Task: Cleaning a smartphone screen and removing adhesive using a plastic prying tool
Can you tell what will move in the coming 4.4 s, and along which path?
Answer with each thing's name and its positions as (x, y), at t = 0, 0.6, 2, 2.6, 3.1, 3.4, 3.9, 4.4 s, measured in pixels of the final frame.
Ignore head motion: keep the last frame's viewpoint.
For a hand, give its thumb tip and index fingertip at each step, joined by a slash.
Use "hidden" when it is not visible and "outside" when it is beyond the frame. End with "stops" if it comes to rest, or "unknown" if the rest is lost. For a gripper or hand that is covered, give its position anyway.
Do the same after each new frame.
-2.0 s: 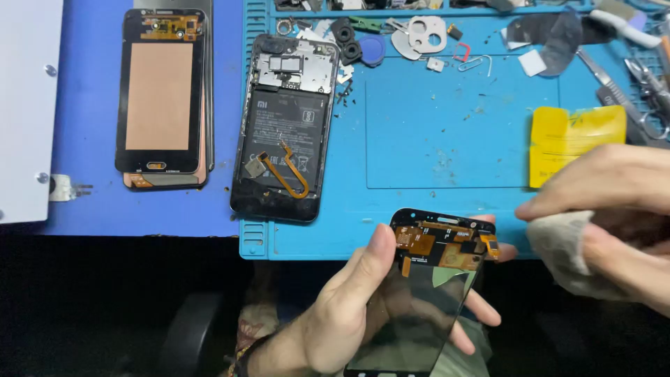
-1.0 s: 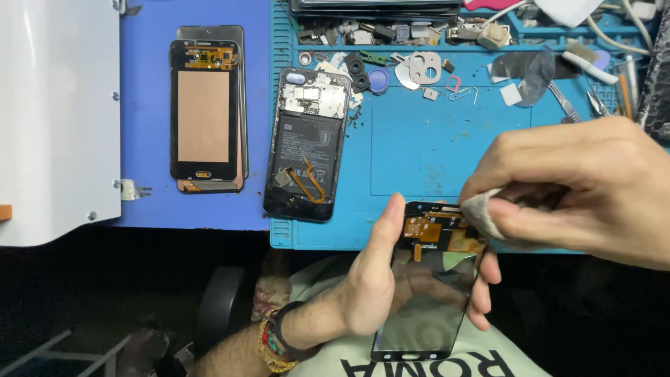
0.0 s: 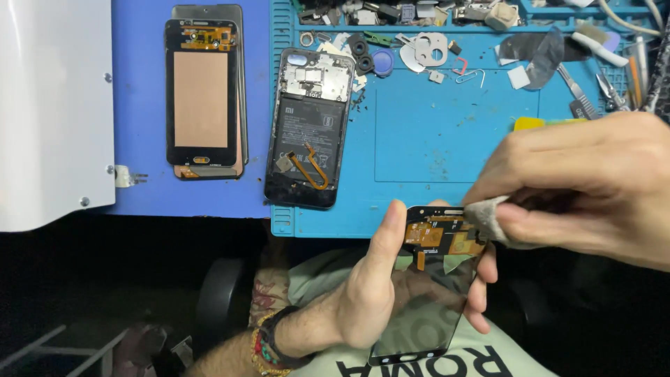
transparent phone screen panel with orange flex cable: (429, 285) (435, 291) (441, 293) (440, 287) stops
dirty gray cleaning cloth: (500, 220) (526, 224) (496, 228) (518, 223) (515, 222) (514, 222) (516, 226) (503, 226)
left hand: (399, 201)/(488, 264) (399, 204)/(486, 276) (412, 208)/(498, 287) (413, 200)/(496, 278) (410, 203)/(490, 276) (415, 200)/(498, 259) (417, 205)/(495, 267) (413, 203)/(492, 267)
right hand: (481, 210)/(475, 218) (504, 216)/(498, 224) (475, 219)/(472, 221) (500, 211)/(492, 213) (495, 211)/(496, 220) (495, 213)/(496, 217) (495, 218)/(494, 221) (492, 215)/(485, 216)

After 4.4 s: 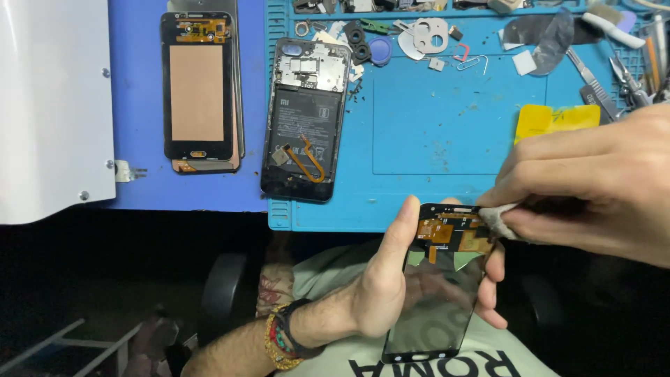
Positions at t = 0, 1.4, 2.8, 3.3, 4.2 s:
dirty gray cleaning cloth: (507, 220) (465, 219) (521, 222) (506, 224) (479, 219)
left hand: (414, 197)/(496, 262) (420, 202)/(496, 289) (411, 207)/(493, 277) (406, 207)/(490, 274) (400, 200)/(484, 282)
right hand: (495, 208)/(488, 209) (450, 211)/(450, 221) (497, 216)/(501, 220) (487, 213)/(484, 217) (471, 212)/(470, 213)

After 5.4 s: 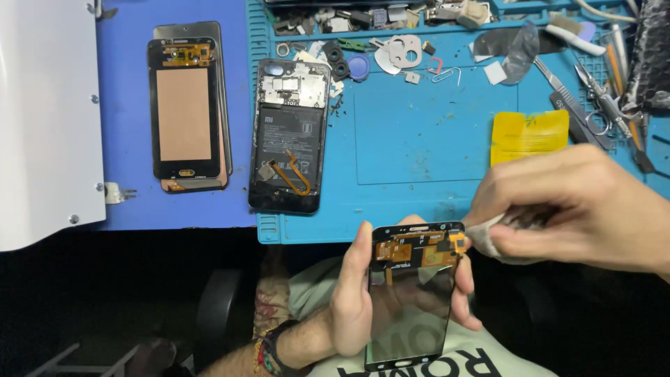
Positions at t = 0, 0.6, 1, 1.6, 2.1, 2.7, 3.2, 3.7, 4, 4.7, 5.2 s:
transparent phone screen panel with orange flex cable: (411, 296) (412, 292) (419, 297) (413, 302) (411, 302) (408, 302) (409, 304) (409, 305) (405, 302) (393, 293) (396, 270)
dirty gray cleaning cloth: (505, 235) (480, 226) (491, 227) (474, 230) (469, 229) (472, 228) (469, 230) (462, 231) (471, 230) (536, 211) (550, 213)
left hand: (370, 223)/(448, 263) (367, 220)/(462, 271) (377, 225)/(447, 262) (376, 227)/(454, 264) (376, 227)/(454, 262) (374, 224)/(454, 274) (377, 225)/(455, 271) (377, 226)/(463, 265) (373, 224)/(450, 273) (338, 211)/(448, 249) (325, 175)/(451, 208)
right hand: (479, 233)/(478, 233) (462, 219)/(454, 212) (467, 218)/(467, 226) (449, 223)/(451, 230) (444, 217)/(446, 229) (447, 219)/(449, 229) (443, 224)/(446, 230) (435, 231)/(437, 234) (444, 225)/(452, 231) (502, 202)/(505, 205) (536, 196)/(513, 192)

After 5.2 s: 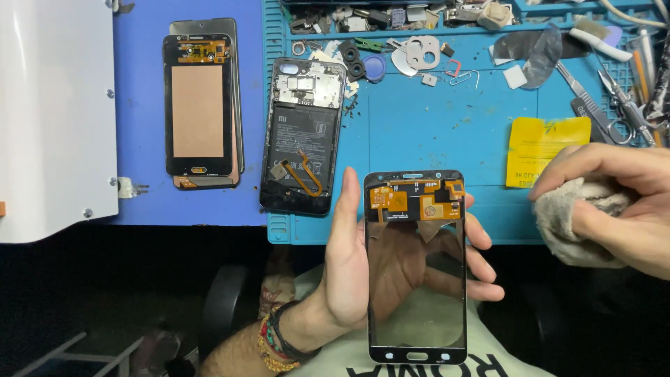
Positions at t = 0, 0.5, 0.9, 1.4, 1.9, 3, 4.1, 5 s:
transparent phone screen panel with orange flex cable: (417, 266) (430, 258) (431, 246) (441, 244) (435, 228) (435, 231) (444, 229) (410, 191)
dirty gray cleaning cloth: (578, 220) (519, 225) (523, 219) (528, 210) (512, 222) (510, 217) (524, 191) (488, 222)
left hand: (349, 169)/(476, 207) (441, 199)/(434, 166) (457, 203)/(431, 191) (471, 217)/(443, 195) (466, 190)/(433, 175) (470, 178)/(431, 160) (475, 194)/(427, 177) (429, 157)/(375, 133)
right hand: (563, 202)/(538, 197) (517, 204)/(488, 193) (521, 190)/(498, 185) (527, 194)/(510, 180) (505, 194)/(496, 197) (499, 183)/(493, 186) (526, 155)/(513, 155) (469, 198)/(469, 196)

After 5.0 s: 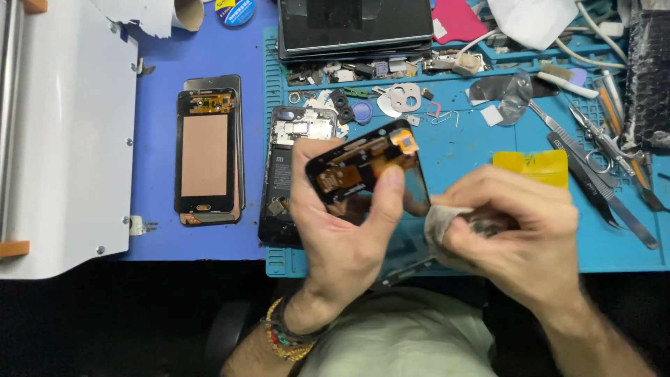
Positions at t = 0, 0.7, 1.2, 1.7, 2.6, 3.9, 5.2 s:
transparent phone screen panel with orange flex cable: (383, 204) (369, 200) (338, 187) (351, 178) (348, 187) (437, 252) (437, 247)
dirty gray cleaning cloth: (459, 232) (449, 226) (449, 249) (463, 260) (459, 240) (529, 214) (523, 216)
left hand: (396, 175)/(351, 158) (388, 167)/(349, 162) (348, 155)/(310, 156) (331, 144)/(306, 127) (345, 174)/(335, 118) (401, 201)/(493, 216) (454, 232)/(449, 195)
right hand: (440, 212)/(441, 211) (430, 205)/(436, 206) (429, 240)/(435, 238) (459, 233)/(451, 235) (448, 215)/(447, 202) (516, 180)/(487, 175) (513, 185)/(505, 183)

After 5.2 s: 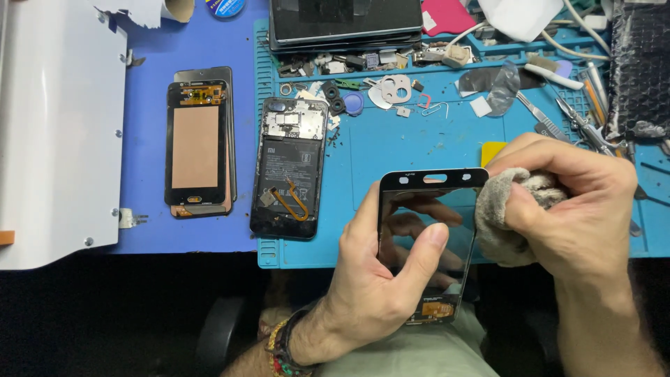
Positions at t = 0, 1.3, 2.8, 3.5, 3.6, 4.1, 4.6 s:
transparent phone screen panel with orange flex cable: (427, 246) (398, 220) (352, 160) (350, 160) (360, 172) (342, 161) (343, 160)
dirty gray cleaning cloth: (513, 215) (473, 229) (472, 252) (464, 234) (467, 228) (464, 236) (463, 235)
left hand: (443, 231)/(439, 194) (409, 206)/(388, 175) (355, 137)/(339, 105) (356, 141)/(337, 107) (365, 151)/(348, 124) (342, 145)/(320, 116) (344, 143)/(325, 129)
right hand: (503, 184)/(495, 182) (455, 203)/(456, 210) (451, 221)/(450, 228) (446, 202)/(443, 212) (447, 198)/(443, 204) (437, 205)/(444, 217) (436, 208)/(442, 217)

